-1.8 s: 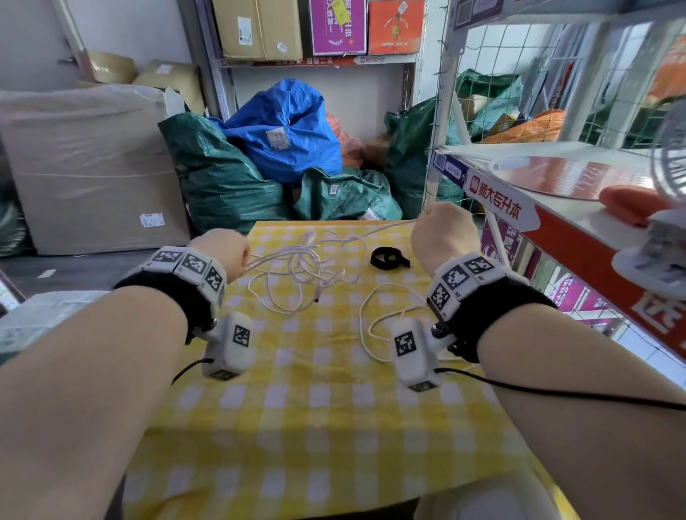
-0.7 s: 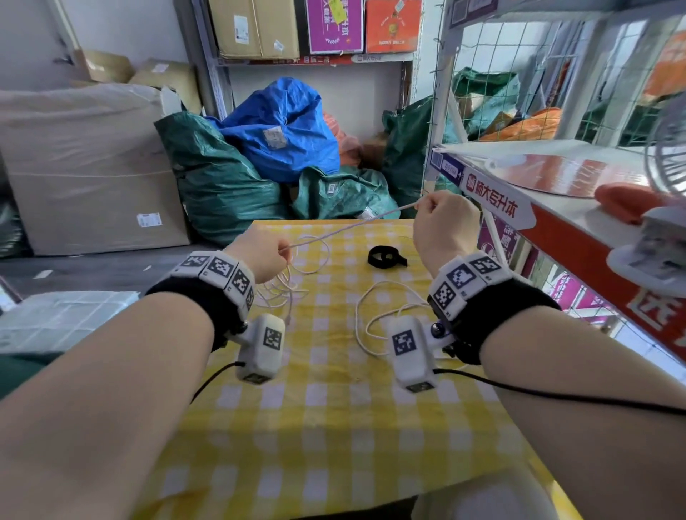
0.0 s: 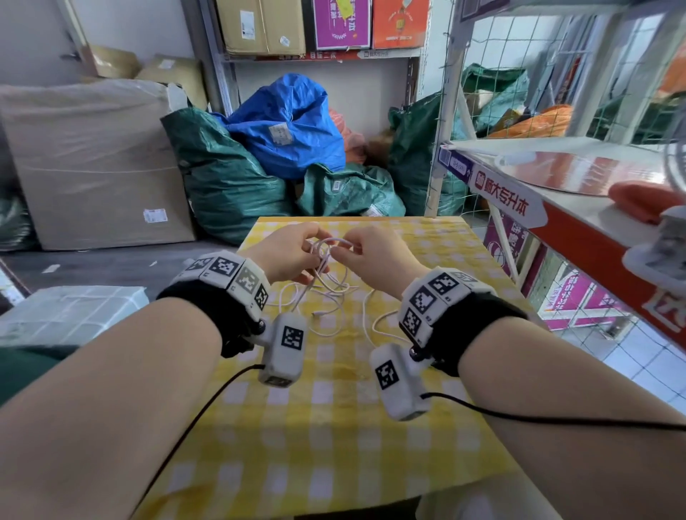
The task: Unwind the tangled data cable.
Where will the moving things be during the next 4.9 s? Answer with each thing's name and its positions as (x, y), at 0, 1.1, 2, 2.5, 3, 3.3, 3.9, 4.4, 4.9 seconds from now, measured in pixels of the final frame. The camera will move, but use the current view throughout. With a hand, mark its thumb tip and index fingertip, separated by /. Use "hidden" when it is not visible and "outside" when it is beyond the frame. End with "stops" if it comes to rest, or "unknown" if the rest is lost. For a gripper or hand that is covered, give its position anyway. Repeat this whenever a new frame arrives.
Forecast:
white data cable: (328, 279) (319, 276) (315, 273) (320, 281) (336, 297) (325, 278) (309, 280) (299, 300) (296, 277)
left hand: (318, 260)/(334, 245) (306, 233)/(305, 244) (275, 226)/(287, 236) (270, 228)/(291, 225) (311, 275)/(316, 277) (279, 249)/(285, 252) (208, 245)/(223, 238) (268, 278)/(270, 275) (219, 266)/(233, 257)
right hand: (332, 247)/(347, 262) (338, 248)/(350, 261) (341, 250)/(349, 269) (344, 215)/(341, 231) (360, 193)/(356, 207) (342, 222)/(359, 233) (422, 273)/(432, 281) (337, 286)/(327, 266) (357, 240)/(357, 256)

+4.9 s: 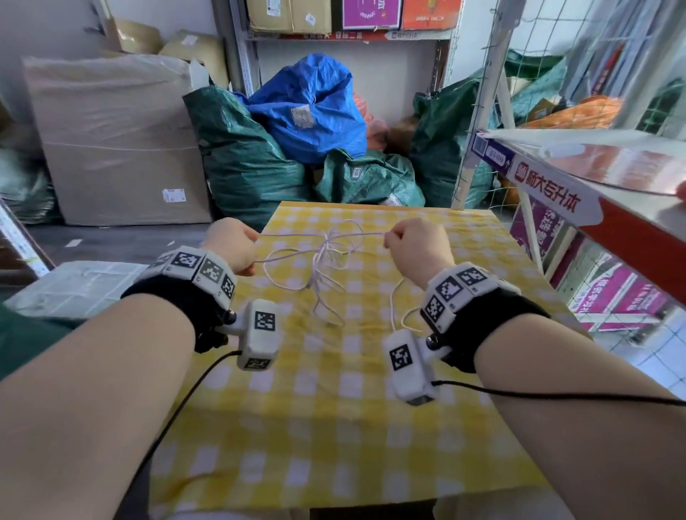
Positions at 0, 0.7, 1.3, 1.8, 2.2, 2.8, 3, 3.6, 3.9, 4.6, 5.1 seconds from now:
white data cable: (324, 266) (345, 272) (354, 276) (356, 281) (366, 287) (363, 284) (362, 288) (386, 294) (384, 297) (381, 305) (380, 302)
left hand: (246, 251)/(258, 242) (322, 261)/(326, 257) (334, 277)/(330, 268) (342, 276)/(352, 271) (346, 288)/(332, 294) (257, 269)/(265, 267) (285, 270)/(292, 263) (370, 297)/(368, 301) (367, 306)/(367, 303) (364, 332)/(354, 328) (339, 292)/(338, 303)
right hand: (390, 230)/(388, 247) (415, 236)/(401, 242) (384, 267)/(394, 244) (353, 264)/(359, 268) (376, 282)/(377, 295) (436, 267)/(427, 275) (428, 269)/(419, 280) (399, 293)/(401, 293) (394, 301)/(394, 296) (382, 303)/(378, 311) (404, 301)/(396, 305)

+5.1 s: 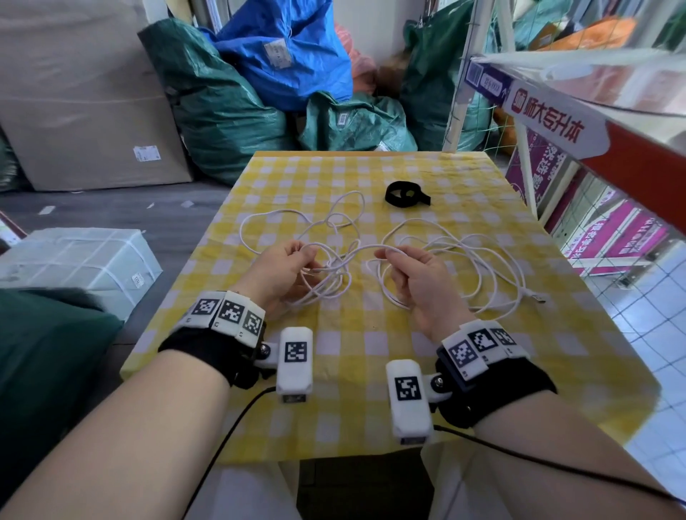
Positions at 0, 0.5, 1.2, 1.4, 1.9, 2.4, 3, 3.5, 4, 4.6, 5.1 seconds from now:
white data cable: (359, 255) (366, 235) (376, 260) (375, 262) (356, 252) (386, 250) (378, 258) (346, 247) (366, 248) (393, 258) (387, 251)
left hand: (315, 246)/(314, 258) (301, 243)/(284, 237) (264, 237)/(271, 239) (294, 242)/(290, 242) (283, 254)/(308, 226) (358, 222)/(345, 228) (307, 217)/(312, 233) (261, 192)/(279, 203) (214, 234)/(206, 222) (358, 261)/(350, 259) (313, 208)/(317, 223)
right hand: (386, 253)/(376, 257) (421, 204)/(427, 219) (492, 237)/(481, 231) (433, 218)/(423, 209) (361, 253)/(360, 255) (402, 187)/(395, 199) (427, 222)/(413, 204) (379, 215)/(372, 229) (477, 222)/(463, 231) (472, 215)/(455, 225) (479, 220)/(461, 227)

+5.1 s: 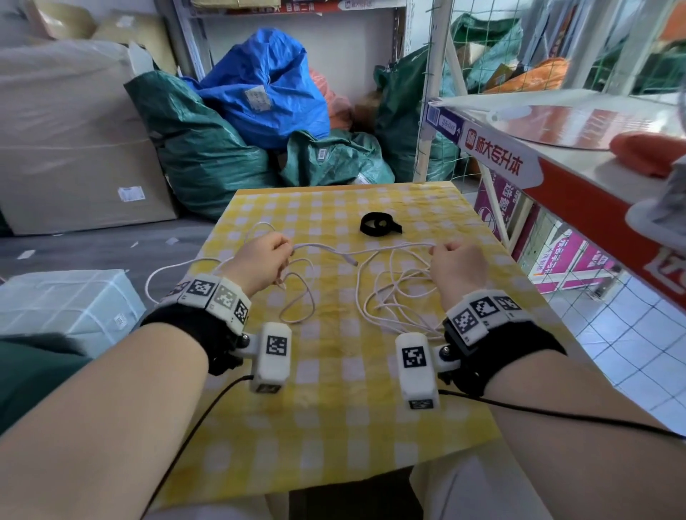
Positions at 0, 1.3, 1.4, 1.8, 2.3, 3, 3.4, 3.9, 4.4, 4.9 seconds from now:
white data cable: (361, 279) (356, 275) (353, 284) (358, 274) (360, 269) (356, 282) (362, 274) (358, 276) (336, 278) (356, 287)
left hand: (290, 242)/(294, 256) (304, 251)/(303, 255) (315, 251)/(315, 253) (269, 229)/(269, 243) (246, 245)/(241, 261) (298, 241)/(300, 253) (219, 253)/(237, 264) (225, 262)/(230, 287) (281, 273)/(272, 272) (333, 272)/(339, 255)
right hand: (443, 245)/(427, 252) (376, 236)/(374, 217) (334, 250)/(330, 231) (362, 235)/(361, 251) (440, 249)/(428, 247) (334, 240)/(333, 250) (438, 234)/(427, 247) (452, 247)/(453, 231) (363, 242)/(345, 222) (363, 265)/(352, 262)

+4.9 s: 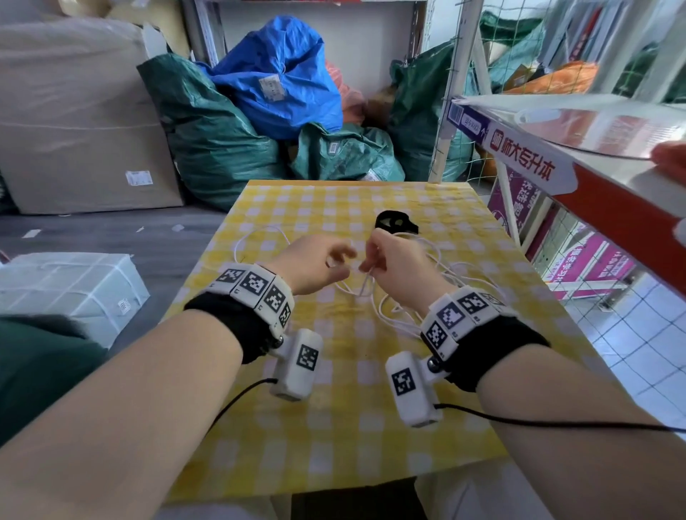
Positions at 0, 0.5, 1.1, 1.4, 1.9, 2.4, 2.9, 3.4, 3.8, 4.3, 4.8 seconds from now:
white data cable: (373, 287) (373, 281) (380, 289) (388, 283) (395, 285) (390, 279) (381, 273) (381, 280) (375, 284) stops
left hand: (350, 270)/(356, 253) (256, 254)/(237, 274) (237, 279)/(244, 280) (350, 271)/(352, 253) (352, 289)/(349, 298) (240, 262)/(237, 274) (283, 251)/(269, 253) (285, 261)/(277, 277) (313, 264)/(301, 280) (314, 230)/(301, 250) (283, 231)/(284, 250)
right hand: (381, 265)/(371, 261) (410, 236)/(417, 252) (434, 226)/(433, 250) (423, 219)/(427, 244) (447, 209)/(442, 231) (470, 210)/(458, 232) (463, 246)/(452, 236) (447, 262)/(441, 266) (394, 232)/(383, 215) (387, 230)/(381, 249) (439, 228)/(432, 221)

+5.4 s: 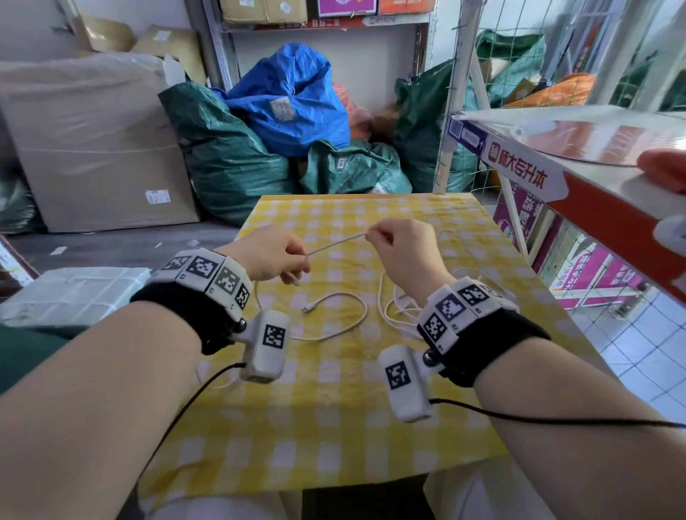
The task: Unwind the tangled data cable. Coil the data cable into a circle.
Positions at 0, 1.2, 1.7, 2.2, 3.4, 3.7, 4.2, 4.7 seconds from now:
white data cable: (377, 295) (406, 274) (392, 288) (401, 292) (435, 287) (436, 290) (409, 290) (389, 284)
left hand: (312, 263)/(310, 273) (328, 250)/(329, 263) (292, 254)/(292, 272) (269, 250)/(271, 265) (309, 254)/(319, 265) (294, 231)/(294, 247) (225, 241)/(234, 234) (298, 211)/(313, 213)
right hand: (370, 227)/(368, 238) (350, 245)/(331, 206) (406, 219)/(398, 238) (437, 229)/(428, 239) (374, 253)/(366, 239) (372, 255)/(370, 267) (413, 246)/(414, 269) (354, 246)/(337, 250)

